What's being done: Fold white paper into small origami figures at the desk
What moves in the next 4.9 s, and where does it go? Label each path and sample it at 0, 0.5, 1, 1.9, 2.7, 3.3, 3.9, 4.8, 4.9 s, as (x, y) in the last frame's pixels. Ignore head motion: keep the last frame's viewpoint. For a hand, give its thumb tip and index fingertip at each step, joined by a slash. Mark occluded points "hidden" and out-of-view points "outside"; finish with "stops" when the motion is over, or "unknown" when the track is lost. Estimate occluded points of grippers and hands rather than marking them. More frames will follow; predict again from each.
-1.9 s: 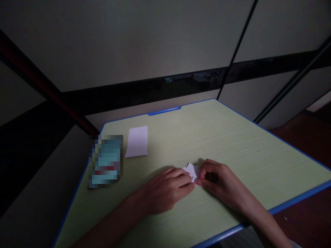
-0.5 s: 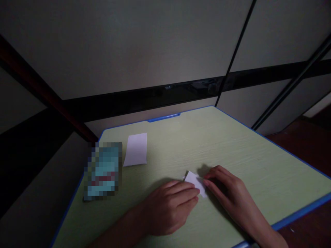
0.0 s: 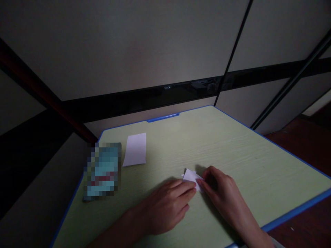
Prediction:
left hand: (190, 207)/(200, 193) (188, 204)/(198, 193) (191, 209)/(194, 195) (193, 211)/(196, 179) (194, 210)/(194, 187) (194, 210)/(193, 191) (194, 208)/(196, 188) (197, 216)/(196, 187) (197, 216)/(196, 188)
right hand: (199, 178)/(203, 184) (203, 184)/(197, 189) (201, 186)/(198, 197) (199, 187)/(193, 189) (201, 187)/(193, 188) (199, 188)/(193, 189) (201, 189)/(194, 187) (200, 186)/(196, 190) (200, 186)/(197, 190)

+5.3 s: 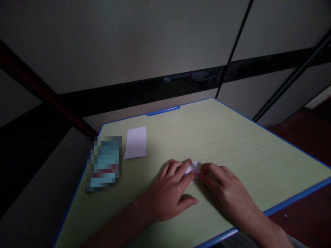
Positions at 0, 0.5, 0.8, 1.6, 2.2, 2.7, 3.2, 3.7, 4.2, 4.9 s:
left hand: (197, 204)/(197, 177) (196, 208)/(200, 175) (195, 211)/(201, 177) (189, 197)/(201, 176) (190, 198)/(200, 177) (189, 198)/(200, 177) (190, 197)/(199, 178) (189, 195)/(200, 176) (189, 193)/(200, 176) (188, 191)/(200, 176)
right hand: (202, 178)/(197, 180) (213, 188)/(194, 175) (215, 186)/(195, 175) (201, 195)/(197, 171) (197, 188)/(193, 167) (194, 185)/(191, 164) (192, 184)/(190, 161) (197, 187)/(193, 166) (199, 191)/(195, 169) (211, 199)/(201, 178)

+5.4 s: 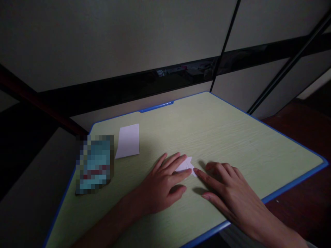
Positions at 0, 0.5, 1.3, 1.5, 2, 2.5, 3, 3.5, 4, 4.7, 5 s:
folded white origami paper: (187, 165) (186, 165) (185, 173) (185, 174) (186, 176) (190, 180) stops
right hand: (200, 196)/(192, 172) (202, 190)/(194, 174) (198, 189)/(198, 184) (188, 189)/(189, 188) (196, 186)/(192, 189) (204, 181)/(195, 189) (199, 176)/(197, 183) (198, 174)/(196, 181) stops

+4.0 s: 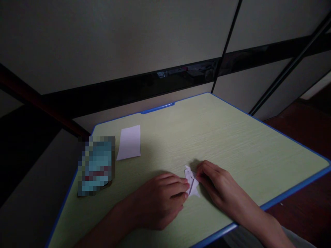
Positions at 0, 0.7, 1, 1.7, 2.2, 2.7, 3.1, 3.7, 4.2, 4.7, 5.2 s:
left hand: (183, 205)/(188, 200) (183, 204)/(194, 194) (180, 207)/(191, 201) (185, 211)/(192, 198) (188, 212)/(191, 199) (189, 213)/(193, 197) (190, 213)/(199, 189) (191, 214)/(199, 191) (189, 205)/(198, 191) (188, 203)/(198, 192) (188, 208)/(196, 198)
right hand: (200, 175)/(198, 183) (199, 176)/(198, 184) (199, 175)/(198, 183) (198, 175)/(198, 184) (199, 174)/(197, 182) (200, 174)/(198, 181) (200, 174)/(197, 180) (199, 171)/(198, 179) (198, 178)/(204, 183) (203, 171)/(207, 178) (201, 174)/(206, 180)

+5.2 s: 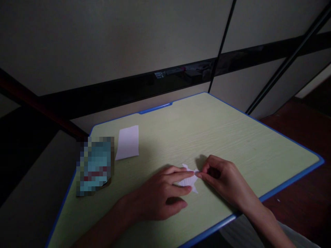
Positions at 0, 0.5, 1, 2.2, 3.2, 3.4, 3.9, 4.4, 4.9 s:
left hand: (185, 204)/(194, 195) (187, 201)/(194, 194) (185, 200)/(194, 193) (181, 189)/(186, 190) (182, 187)/(187, 183) (182, 189)/(189, 183) (181, 187)/(188, 183) stops
right hand: (198, 172)/(203, 178) (194, 175)/(200, 177) (199, 173)/(202, 175) (194, 186)/(190, 192) (196, 177)/(190, 183) (197, 176)/(195, 181) (188, 178)/(189, 174) (193, 184)/(191, 186) (189, 182)/(190, 176)

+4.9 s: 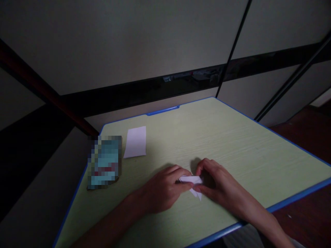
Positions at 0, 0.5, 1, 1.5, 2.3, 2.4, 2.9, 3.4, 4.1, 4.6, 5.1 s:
folded white origami paper: (192, 183) (191, 180) (186, 178) (190, 186) (194, 190) (197, 193) (194, 190) (192, 186) (192, 187) (189, 184) (191, 190)
left hand: (186, 187)/(195, 187) (190, 184)/(187, 165) (190, 179)/(190, 179) (193, 191)/(185, 190) (197, 197)/(189, 195) (199, 199)/(190, 197) (196, 196)/(185, 193) (196, 191)/(186, 191) (194, 190)/(187, 188) (189, 186)/(185, 191) (198, 196)/(189, 191)
right hand: (195, 184)/(196, 179) (191, 181)/(201, 177) (186, 187)/(194, 194) (193, 188)/(201, 196) (195, 189)/(200, 199) (195, 188)/(201, 200) (193, 190)/(198, 200) (192, 197)/(202, 210) (192, 187)/(199, 201) (190, 188)/(199, 203) (190, 188)/(200, 200)

